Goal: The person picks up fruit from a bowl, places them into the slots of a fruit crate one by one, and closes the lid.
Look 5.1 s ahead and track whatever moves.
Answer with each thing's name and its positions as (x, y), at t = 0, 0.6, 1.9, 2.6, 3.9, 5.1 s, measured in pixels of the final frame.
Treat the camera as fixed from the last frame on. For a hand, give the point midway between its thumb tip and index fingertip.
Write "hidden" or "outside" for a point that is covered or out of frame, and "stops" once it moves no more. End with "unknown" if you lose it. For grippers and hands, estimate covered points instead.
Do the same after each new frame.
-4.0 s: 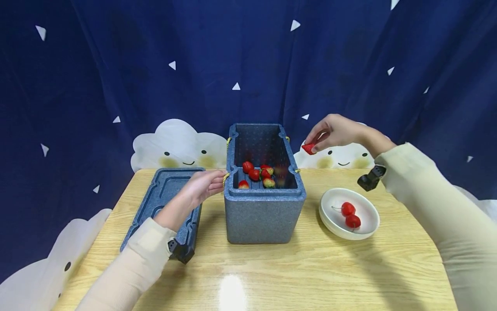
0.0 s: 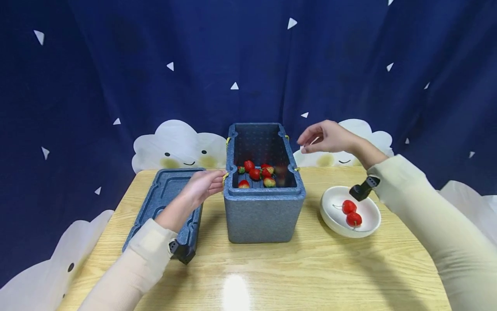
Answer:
red cherry: (354, 219) (354, 219) (341, 218) (337, 214) (339, 185) (327, 160)
right hand: (304, 148) (337, 191) (343, 217) (338, 219) (342, 185) (329, 161)

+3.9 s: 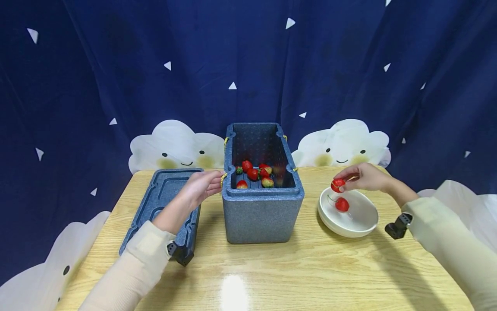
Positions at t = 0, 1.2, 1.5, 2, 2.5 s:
red cherry: (338, 185) (325, 160) (320, 152) (310, 144) (298, 137)
right hand: (340, 185) (327, 161) (322, 153) (312, 144) (301, 138)

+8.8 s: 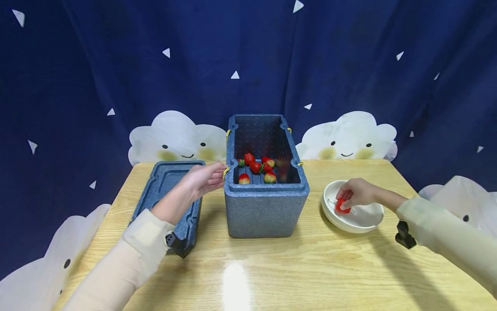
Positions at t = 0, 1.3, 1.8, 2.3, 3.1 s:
red cherry: (342, 206) (337, 175) (328, 162) (316, 153) (296, 131)
right hand: (341, 205) (340, 173) (332, 160) (320, 150) (298, 127)

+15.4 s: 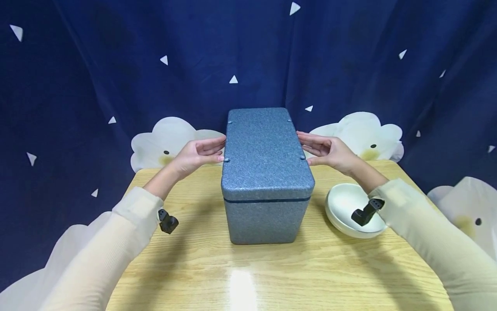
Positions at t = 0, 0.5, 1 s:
right hand: (305, 149) (304, 140) (299, 140)

